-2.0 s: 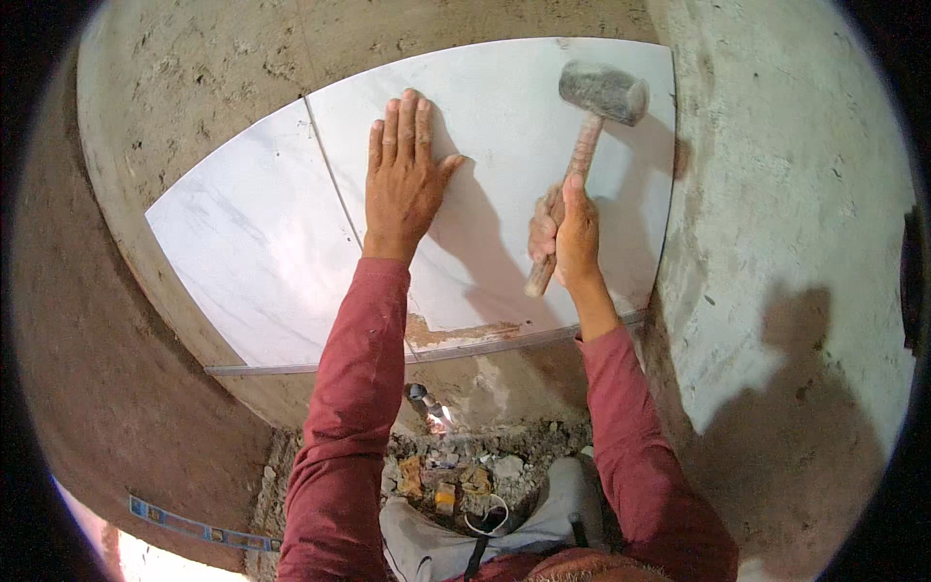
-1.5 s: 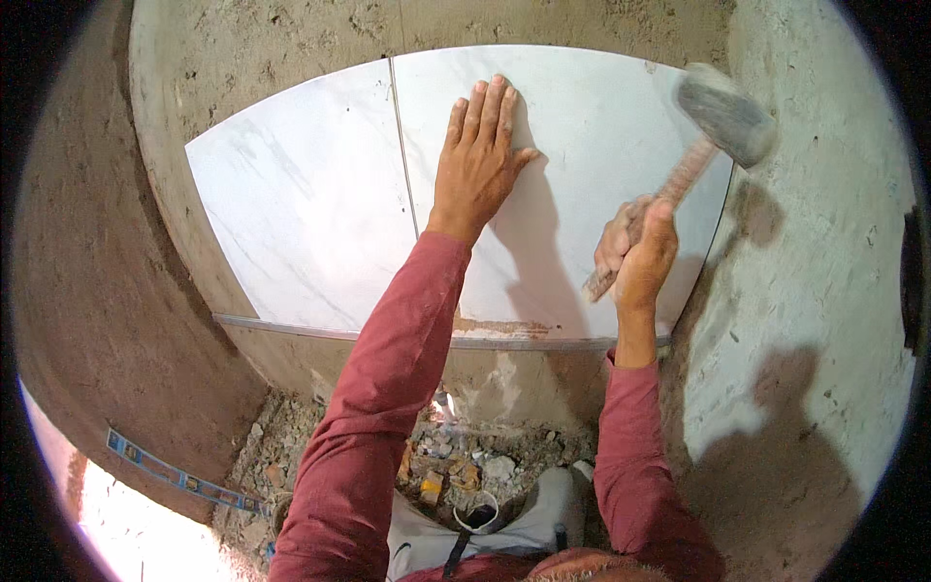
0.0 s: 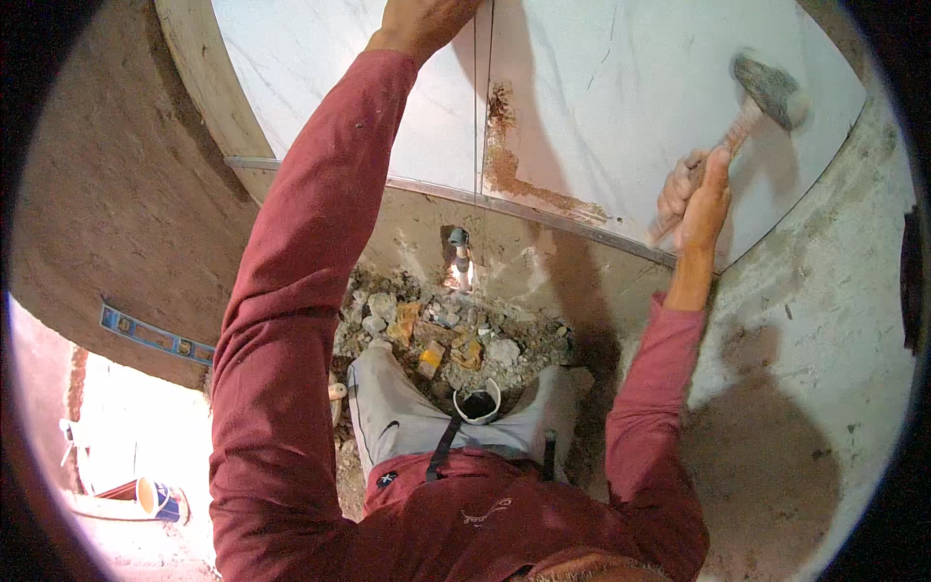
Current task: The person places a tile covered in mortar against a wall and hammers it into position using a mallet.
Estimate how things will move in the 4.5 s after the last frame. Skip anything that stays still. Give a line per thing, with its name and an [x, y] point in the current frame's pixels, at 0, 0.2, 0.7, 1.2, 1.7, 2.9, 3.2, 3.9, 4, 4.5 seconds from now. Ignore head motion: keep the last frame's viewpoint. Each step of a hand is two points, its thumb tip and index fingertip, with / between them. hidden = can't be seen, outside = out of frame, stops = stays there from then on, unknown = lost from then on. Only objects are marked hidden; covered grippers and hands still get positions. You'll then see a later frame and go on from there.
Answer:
rubber mallet with wooden handle: [751, 113] [773, 154] [775, 106] [807, 87] [754, 193] [702, 261] [734, 269] [690, 312] [658, 316] [666, 310]
left hand: outside [521, 5]/outside [657, 11]/outside [692, 14]/outside [757, 67]/[776, 40] [762, 90]/[774, 54] [758, 87]/[770, 52] [695, 32]/[715, 3] [679, 31]/outside [543, 169]/[535, 137]
right hand: [739, 167]/[704, 175] [728, 197]/[699, 199] [769, 136]/[735, 128] [763, 116]/[748, 121] [736, 217]/[750, 224] [700, 282]/[710, 288] [702, 280]/[705, 286] [672, 322]/[675, 321] [646, 336]/[650, 333] [631, 333]/[651, 331]

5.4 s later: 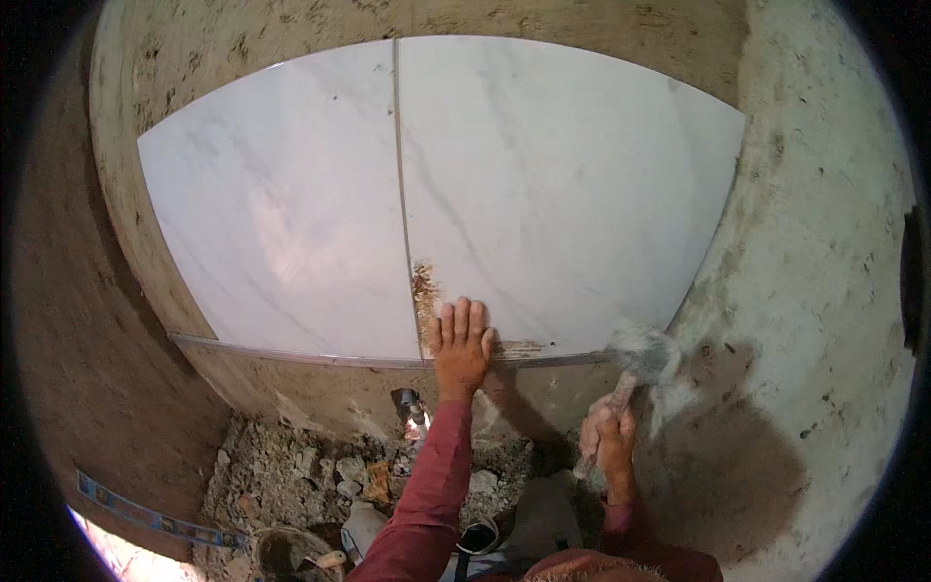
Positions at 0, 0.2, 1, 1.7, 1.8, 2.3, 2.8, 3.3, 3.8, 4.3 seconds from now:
rubber mallet with wooden handle: [628, 378] [641, 425] [702, 355] [675, 303] [668, 295] [658, 310] [601, 288] [613, 321] [539, 363] [371, 440]
left hand: [484, 333]/[467, 305] [489, 369]/[458, 348] [639, 253]/[643, 206] [590, 283]/[584, 237] [592, 308]/[584, 265] [559, 338]/[555, 292] [534, 369]/[512, 328] [522, 384]/[497, 348] [490, 552]/[484, 530] outside
right hand: [607, 411]/[597, 416] [632, 456]/[632, 461] [686, 358]/[691, 342] [663, 325]/[665, 316] [664, 326]/[669, 316] [636, 332]/[644, 313] [595, 338]/[603, 319] [592, 361]/[600, 341] [541, 406]/[550, 393] [396, 452]/[404, 434]

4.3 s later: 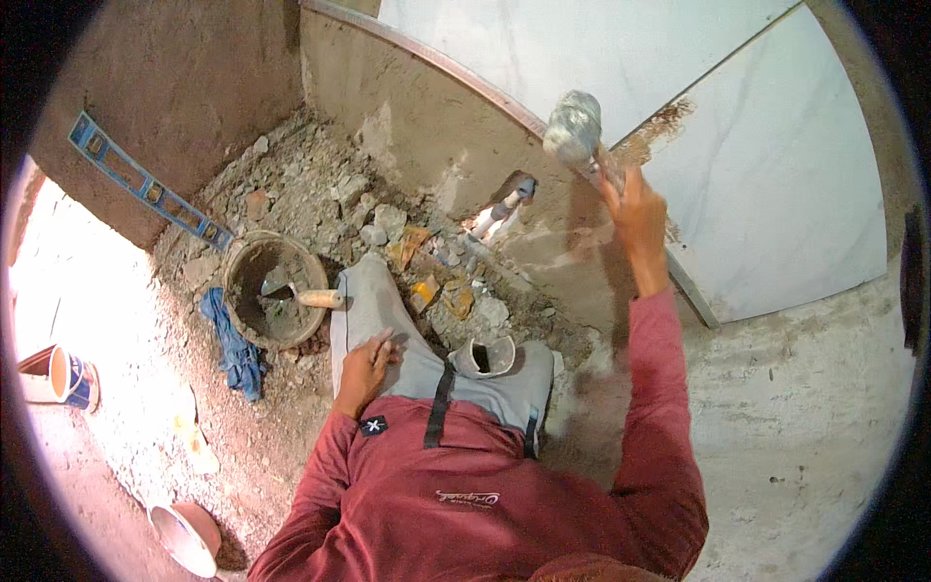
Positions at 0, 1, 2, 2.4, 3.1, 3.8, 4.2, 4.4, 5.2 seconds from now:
rubber mallet with wooden handle: [586, 148] [669, 259] [707, 327] [715, 355] [788, 246] hidden hidden hidden hidden
left hand: [388, 347]/[390, 334] [645, 202]/[657, 169] [773, 139]/[744, 100] unknown
right hand: [605, 178]/[625, 169] [659, 262]/[670, 250] [700, 335]/[695, 340] [697, 361]/[690, 363] [777, 273]/[774, 258] unknown

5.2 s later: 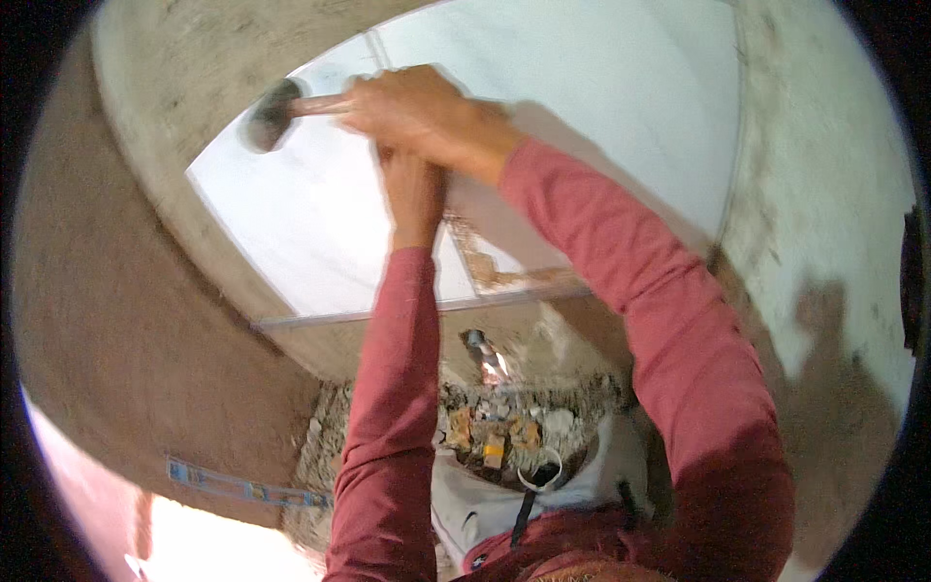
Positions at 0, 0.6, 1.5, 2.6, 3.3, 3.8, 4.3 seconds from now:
rubber mallet with wooden handle: [298, 109] [694, 304] [701, 284] [689, 283] [717, 257] [737, 279] [728, 284]
left hand: [451, 153]/[441, 127] [680, 248]/[689, 210] [672, 236]/[679, 205] [435, 5]/[412, 10] [450, 18]/[435, 14] [406, 16]/[407, 12] [386, 73]/[396, 34]
right hand: [352, 124]/[377, 101] [686, 310]/[686, 319] [685, 294]/[691, 293] [670, 306]/[669, 309] [692, 275]/[702, 268] [711, 281]/[705, 292] [708, 294]/[701, 307]

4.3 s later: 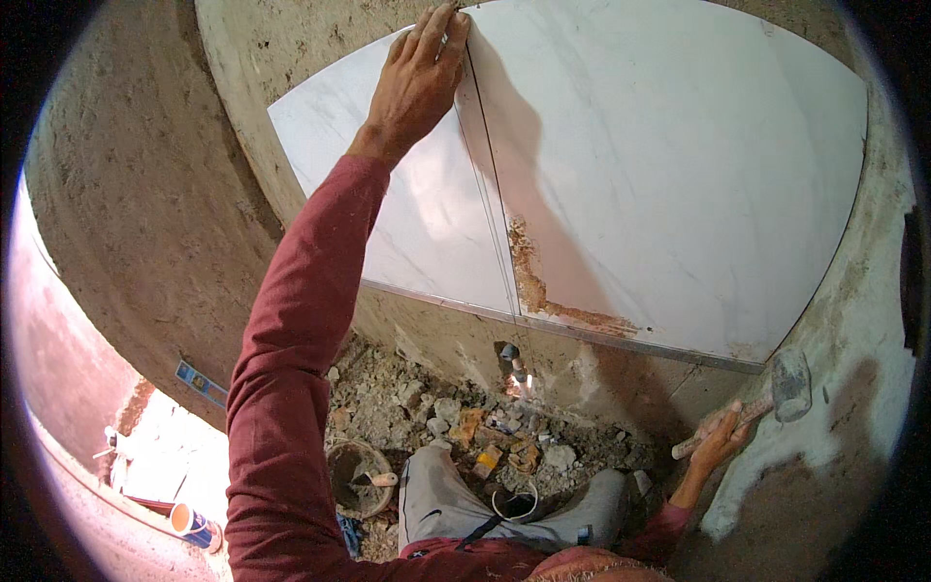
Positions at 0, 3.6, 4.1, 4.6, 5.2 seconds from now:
rubber mallet with wooden handle: [767, 402] [597, 452] stops
right hand: [741, 407]/[728, 416] [553, 450]/[556, 447] [553, 441]/[554, 446] [551, 321]/[552, 315] outside

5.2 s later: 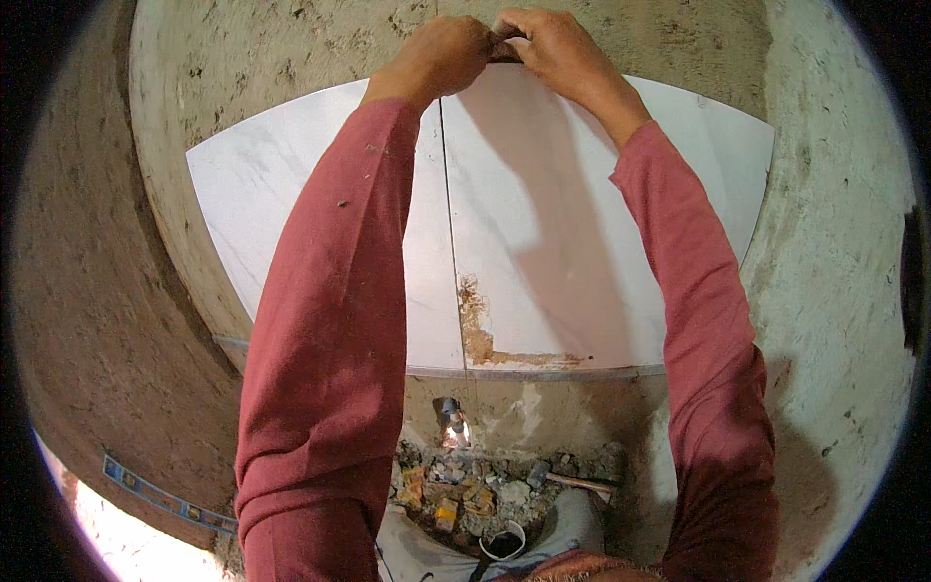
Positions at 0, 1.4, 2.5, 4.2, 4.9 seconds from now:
left hand: [481, 46]/[478, 46] [396, 61]/[429, 50] unknown
right hand: [505, 40]/[500, 30] [513, 46]/[507, 39] [405, 112]/[403, 104] [723, 257]/[738, 234] [724, 134]/[754, 121]

